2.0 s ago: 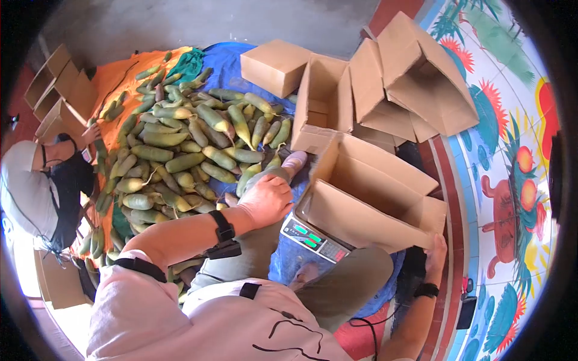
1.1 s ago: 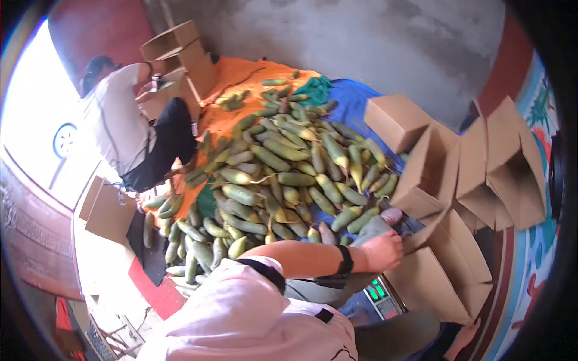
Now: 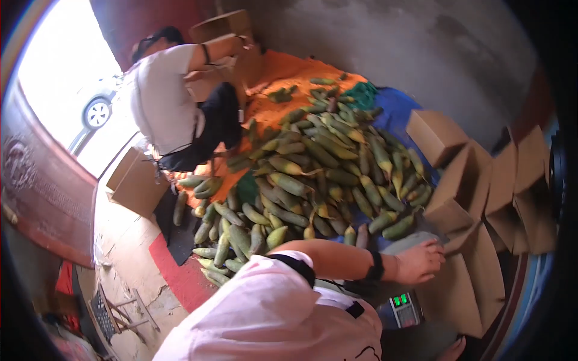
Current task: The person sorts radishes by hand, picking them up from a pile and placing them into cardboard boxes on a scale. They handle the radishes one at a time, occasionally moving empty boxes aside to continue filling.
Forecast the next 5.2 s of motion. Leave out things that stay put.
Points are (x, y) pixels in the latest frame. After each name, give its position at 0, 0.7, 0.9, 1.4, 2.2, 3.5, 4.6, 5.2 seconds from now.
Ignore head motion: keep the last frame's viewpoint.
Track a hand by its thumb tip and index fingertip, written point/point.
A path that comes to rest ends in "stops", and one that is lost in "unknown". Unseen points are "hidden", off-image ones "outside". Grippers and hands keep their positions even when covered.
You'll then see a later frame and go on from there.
small green radish: hidden (342, 261) (342, 261) (335, 265) (366, 240) (483, 303) hidden hidden
dull green radish: hidden hidden hidden hidden hidden (240, 238) (334, 221) (416, 284)
left hand: (428, 277)/(436, 268) (348, 241)/(348, 237) (342, 254)/(341, 251) (325, 259)/(327, 255) (363, 246)/(353, 238) (248, 231)/(241, 230) (330, 226)/(321, 231) (407, 284)/(405, 282)
right hand: (464, 337)/(466, 334) (458, 345)/(460, 343) (458, 343)/(459, 341) (457, 344)/(456, 344) (458, 338)/(458, 337) (483, 304)/(487, 300) (475, 291)/(476, 289) (429, 302)/(450, 274)

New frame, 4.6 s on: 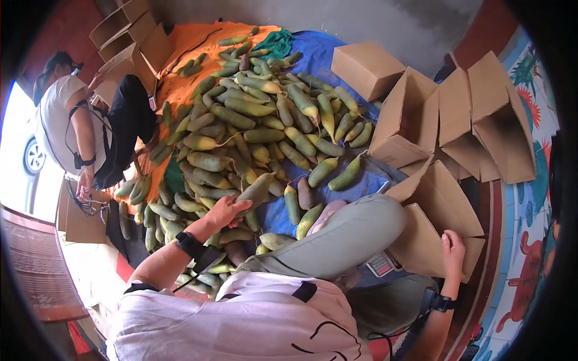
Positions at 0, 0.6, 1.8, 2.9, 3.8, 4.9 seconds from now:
dull green radish: (255, 193) (362, 257) hidden hidden hidden hidden
bright green radish: (213, 223) (213, 223) (213, 228) (248, 215) (429, 227) hidden
left hand: (249, 202)/(245, 207) (344, 269)/(348, 257) (217, 251)/(203, 243) (244, 222)/(240, 223) (276, 203)/(279, 206) (223, 258)/(223, 251)
right hand: (447, 236)/(448, 233) (388, 272)/(407, 237) (452, 246)/(452, 243) (455, 239)/(455, 237) (434, 260)/(457, 232) (454, 242)/(453, 244)

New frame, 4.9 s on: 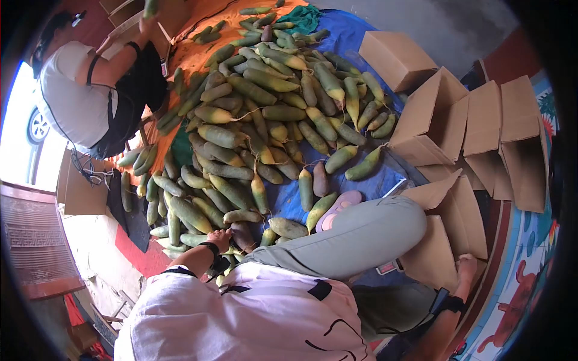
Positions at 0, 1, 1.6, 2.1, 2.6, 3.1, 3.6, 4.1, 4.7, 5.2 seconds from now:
long green radish: (201, 240) (261, 176) (392, 231) (482, 251) (462, 258) (454, 247) hidden hidden hidden hidden
slim pale green radish: (242, 217) (242, 217) (242, 217) (242, 217) (242, 217) (246, 217) (287, 180) (395, 272) (471, 253) (468, 267)
left hand: (228, 240)/(228, 232) (250, 168)/(245, 159) (370, 201)/(375, 186) (240, 198)/(236, 195) (230, 222)/(224, 216) (241, 218)/(234, 215) (273, 184)/(268, 189) (366, 259)/(359, 260) (243, 191)/(246, 188) (193, 228)/(184, 219)
right hand: (460, 256)/(458, 257) (468, 255)/(465, 253) (403, 280)/(428, 244) (475, 285)/(489, 274) (464, 263)/(471, 259) (462, 260)/(461, 260) (466, 256)/(468, 251) (401, 286)/(432, 260) (474, 269)/(486, 260) (466, 265)/(471, 261)

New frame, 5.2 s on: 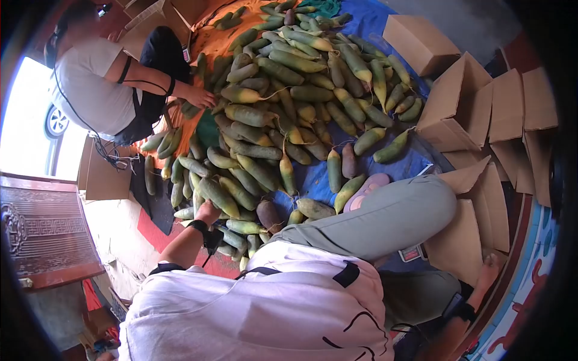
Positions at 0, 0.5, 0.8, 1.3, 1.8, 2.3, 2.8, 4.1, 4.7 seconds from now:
thick green radish: (219, 197) (224, 198) (229, 202) (283, 163) (427, 226) (461, 233) (487, 242) hidden hidden
left hand: (219, 209)/(209, 200) (216, 189)/(205, 176) (225, 194)/(210, 178) (262, 164)/(251, 152) (394, 192)/(393, 184) (367, 182)/(370, 181) (256, 211)/(254, 204) (246, 203)/(248, 197) (243, 205)/(243, 200)
right hand: (489, 257)/(493, 253) (490, 265)/(492, 262) (490, 266)/(492, 263) (495, 250)/(497, 245) (429, 262)/(463, 229) (462, 270)/(491, 244) (489, 258)/(501, 250) (483, 248)/(482, 248) (484, 250)/(479, 250)

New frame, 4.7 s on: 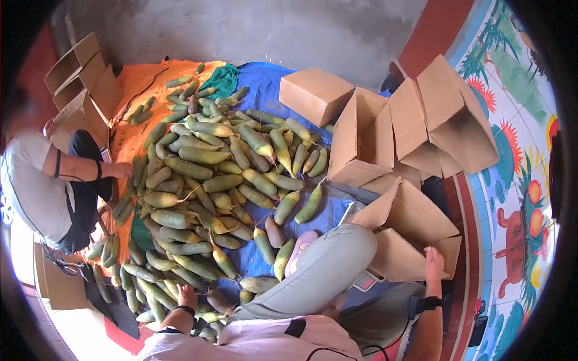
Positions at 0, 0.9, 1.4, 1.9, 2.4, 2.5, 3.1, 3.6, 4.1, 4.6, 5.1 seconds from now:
yellow-tipped green radish: (183, 293) (229, 234) (337, 260) (357, 279) (428, 240) (435, 239) hidden hidden hidden hidden hidden
left hand: (195, 298)/(193, 294) (219, 229)/(210, 220) (313, 249)/(313, 229) (341, 271)/(339, 256) (244, 239)/(244, 238) (222, 248)/(221, 249) (211, 295)/(207, 288) (219, 306)/(214, 289) (222, 310)/(213, 290) (217, 310)/(218, 299) (218, 313)/(219, 302)
right hand: (430, 248)/(426, 250) (429, 246)/(427, 247) (382, 287)/(392, 263) (371, 304)/(381, 278) (432, 263)/(443, 246) (439, 258)/(448, 243) (434, 248)/(435, 250) (434, 253)/(431, 255) stops

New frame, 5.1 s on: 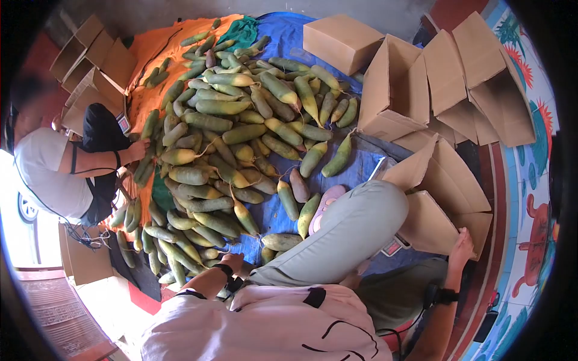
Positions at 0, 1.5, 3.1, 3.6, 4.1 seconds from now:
purple radish: (245, 268) (335, 234) (439, 208) stops
left hand: (238, 272)/(239, 261) (341, 270)/(342, 233) (268, 230)/(267, 232) (262, 251)/(257, 236) (272, 253)/(271, 236)
right hand: (465, 230)/(460, 230) (416, 278)/(441, 245) (469, 224)/(468, 222) (470, 225)/(464, 226) (471, 225)/(463, 228)

